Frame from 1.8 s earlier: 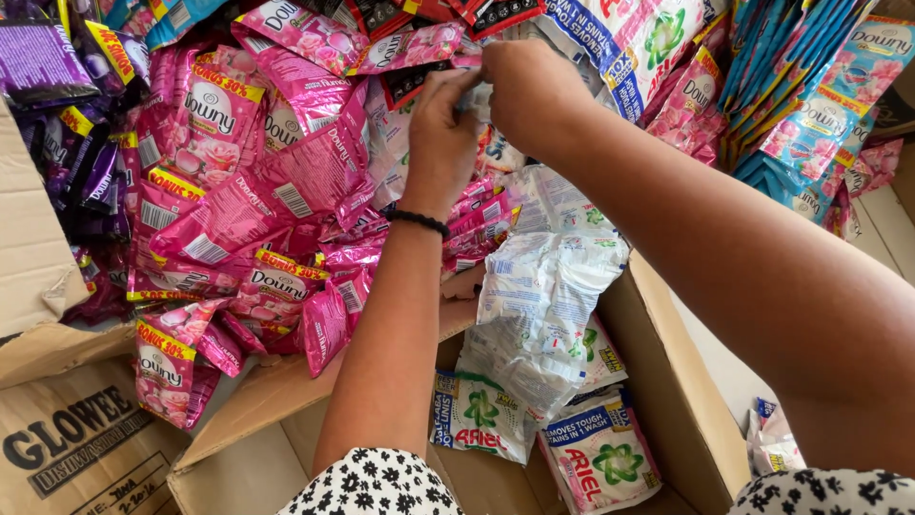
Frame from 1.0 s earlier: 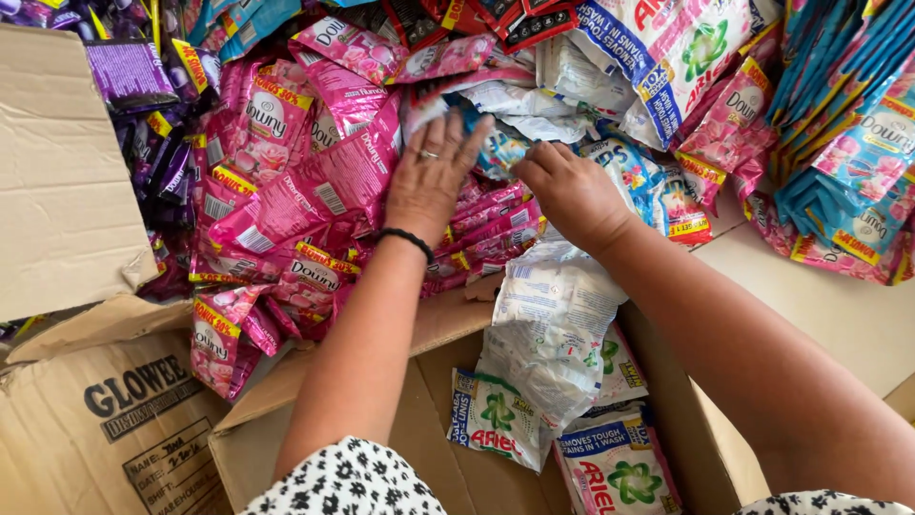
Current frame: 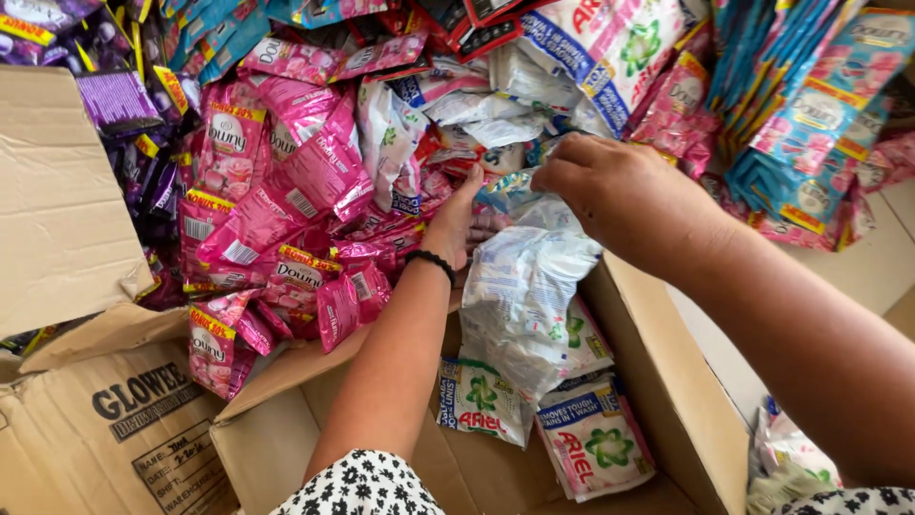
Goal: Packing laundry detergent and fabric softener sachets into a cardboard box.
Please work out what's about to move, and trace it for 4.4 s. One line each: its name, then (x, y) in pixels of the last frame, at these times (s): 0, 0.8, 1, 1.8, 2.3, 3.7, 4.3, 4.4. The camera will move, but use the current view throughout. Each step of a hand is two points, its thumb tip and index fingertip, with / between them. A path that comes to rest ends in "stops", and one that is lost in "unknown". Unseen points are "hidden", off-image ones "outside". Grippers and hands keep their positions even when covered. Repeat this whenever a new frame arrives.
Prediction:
blue Surf detergent sachet: (515, 187) outside outside outside outside outside hidden hidden
left hand: (477, 169)/(503, 214) outside outside outside outside outside outside outside
right hand: (577, 203)/(537, 182) outside outside outside outside outside outside outside

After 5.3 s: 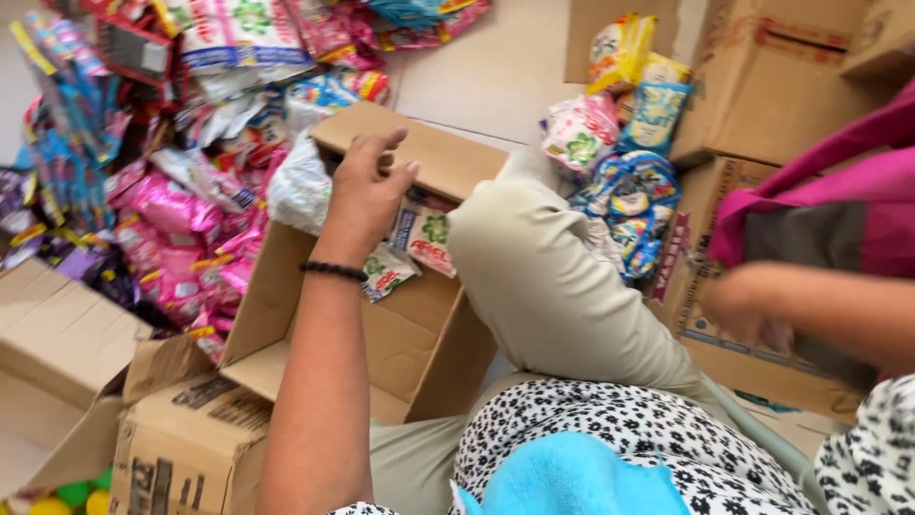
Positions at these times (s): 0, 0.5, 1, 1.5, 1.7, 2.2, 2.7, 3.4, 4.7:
green and white Ariel sachet strip: (307, 193) (307, 193) (307, 193) (406, 220) (403, 221) (380, 225) (330, 257) (252, 276) (298, 258)
left hand: (414, 168)/(403, 131) (221, 163)/(277, 130) (208, 218)/(242, 185) (404, 277)/(392, 278) (404, 275)/(389, 278) (382, 286)/(384, 276) (257, 297)/(228, 289) (223, 333)/(129, 326) (213, 323)/(207, 290)
right hand: (704, 267)/(706, 261) (213, 149)/(203, 124) (272, 221)/(265, 199) (425, 261)/(435, 249) (415, 261)/(424, 253) (375, 249)/(376, 248) (275, 262)/(273, 245) (216, 316)/(188, 309) (249, 204)/(227, 183)

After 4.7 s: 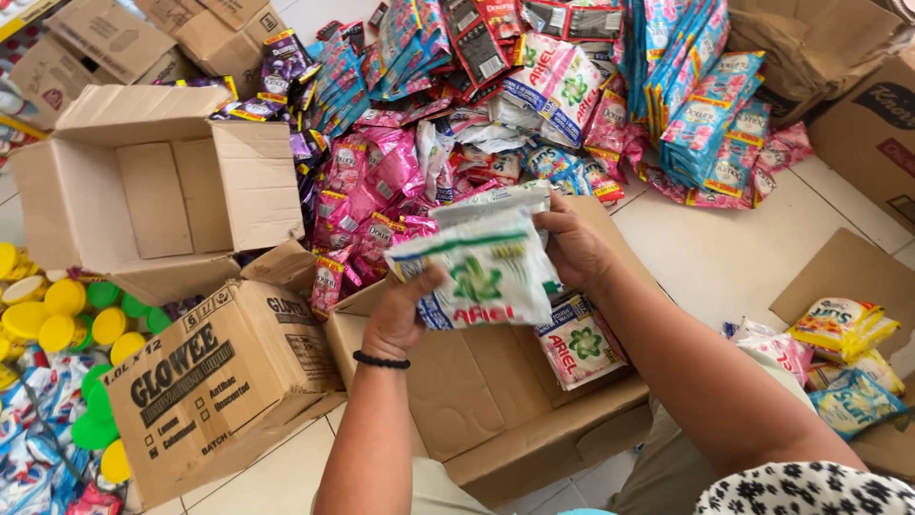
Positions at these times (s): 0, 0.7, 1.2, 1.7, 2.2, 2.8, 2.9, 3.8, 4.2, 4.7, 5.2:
green and white Ariel sachet strip: (479, 269) (469, 267) (487, 253) (490, 254) (442, 248) (478, 271) (479, 268) (517, 350) (529, 394) (520, 389) (512, 384)
left hand: (448, 280)/(450, 251) (415, 242)/(406, 232) (411, 248)/(470, 232) (436, 274)/(468, 246) (412, 267)/(429, 236) (448, 286)/(450, 256) (437, 279)/(453, 258) (489, 338)/(490, 327) (513, 374)/(514, 358) (506, 362)/(483, 361) (511, 308)/(506, 304)
right hand: (530, 218)/(519, 191) (484, 265)/(483, 220) (514, 234)/(497, 199) (501, 232)/(502, 196) (541, 216)/(548, 291) (537, 221)/(495, 230) (543, 212)/(499, 227) (536, 351)/(534, 343) (543, 415)/(548, 410) (550, 417)/(536, 386) (533, 368)/(519, 361)

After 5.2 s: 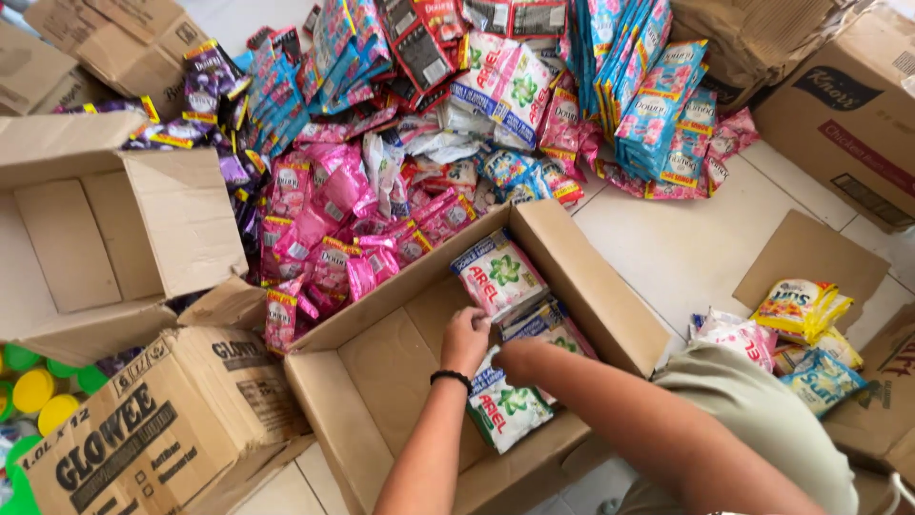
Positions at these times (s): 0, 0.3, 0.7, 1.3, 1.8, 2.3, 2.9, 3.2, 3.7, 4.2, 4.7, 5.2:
pink and white Ariel sachet strip: (499, 89) (499, 89) (499, 89) (495, 110) (537, 175) (515, 126) (397, 286) (391, 331) (386, 343) (441, 315) (431, 316) (421, 328)
left hand: (486, 320)/(480, 315) (491, 249)/(490, 243) (501, 164)/(498, 161) (486, 137)/(486, 140) (548, 214)/(543, 215) (469, 159)/(468, 168) (386, 323)/(361, 275) (374, 335)/(372, 296) (331, 320)/(349, 305) (346, 317)/(403, 322) (422, 331)/(424, 301) (399, 328)/(399, 305)
right hand: (514, 378)/(499, 372) (504, 283)/(500, 281) (507, 232)/(517, 217) (535, 190)/(530, 199) (565, 178)/(554, 193) (551, 132)/(533, 113) (408, 243)/(432, 234) (429, 287)/(419, 237) (446, 320)/(443, 288) (469, 266)/(476, 245) (461, 262)/(489, 237) (452, 317)/(439, 278)

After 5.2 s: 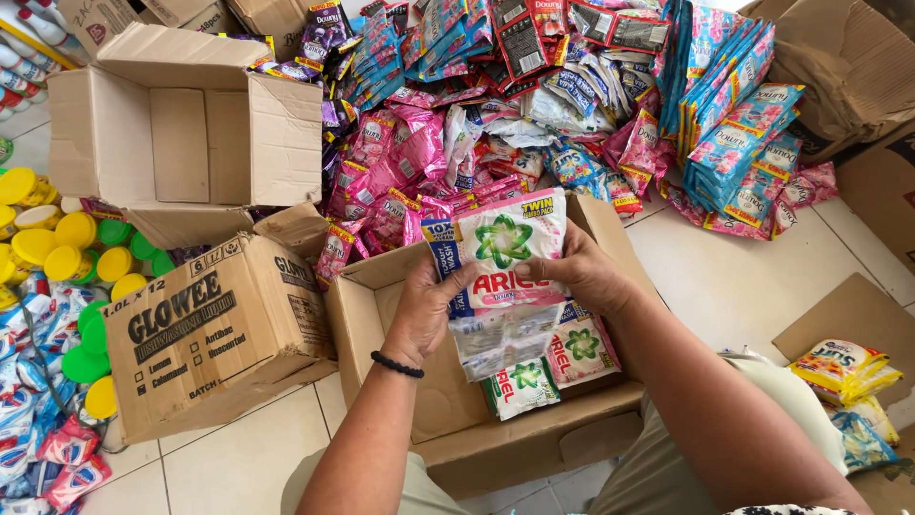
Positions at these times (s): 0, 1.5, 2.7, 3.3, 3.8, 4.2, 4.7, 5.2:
pink and white Ariel sachet strip: (500, 265) (477, 243) (492, 296) (495, 331) (501, 324) (499, 323) (494, 336) (494, 336)
crumpled pink and white Ariel sachet strip: (462, 143) (462, 143) (462, 143) (462, 143) (462, 143) (462, 143) (462, 143) (448, 159)
left hand: (472, 269)/(474, 251) (478, 293)/(474, 253) (466, 293)/(450, 270) (469, 317)/(470, 289) (498, 310)/(495, 279) (496, 316)/(487, 323) (458, 231)/(451, 232) (463, 242)/(462, 229)
right hand: (522, 271)/(516, 236) (525, 284)/(533, 246) (509, 305)/(530, 256) (499, 343)/(508, 338) (511, 340)/(510, 349) (507, 342)/(520, 339) (473, 294)/(484, 312) (449, 149)/(465, 133)

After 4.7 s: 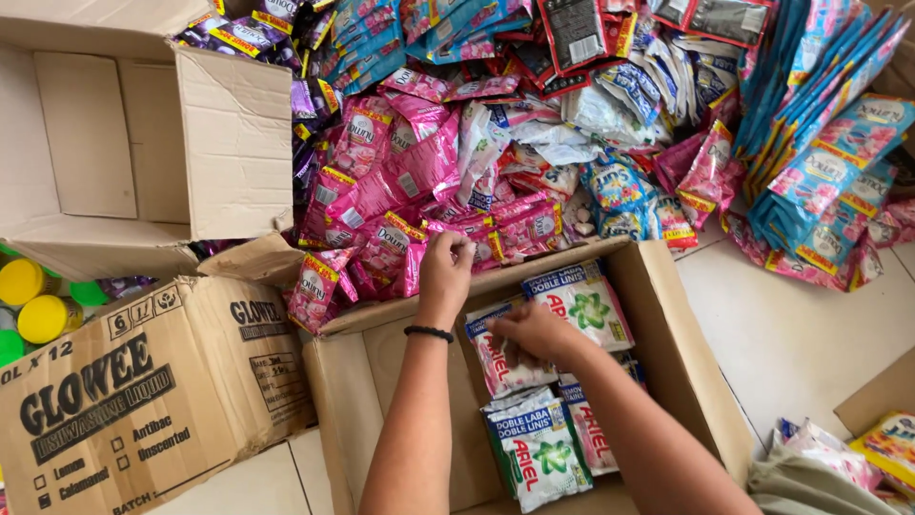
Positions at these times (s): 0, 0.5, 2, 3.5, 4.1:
crumpled pink and white Ariel sachet strip: (480, 153) (462, 139) (566, 419) (599, 494) (557, 446)
left hand: (473, 244)/(464, 243) (475, 248)/(473, 229) (399, 363)/(465, 301) (528, 389)/(485, 309) (494, 350)/(496, 312)
right hand: (489, 324)/(501, 346) (462, 125)/(483, 102) (535, 384)/(550, 376) (602, 351)/(594, 344) (626, 324)/(599, 323)

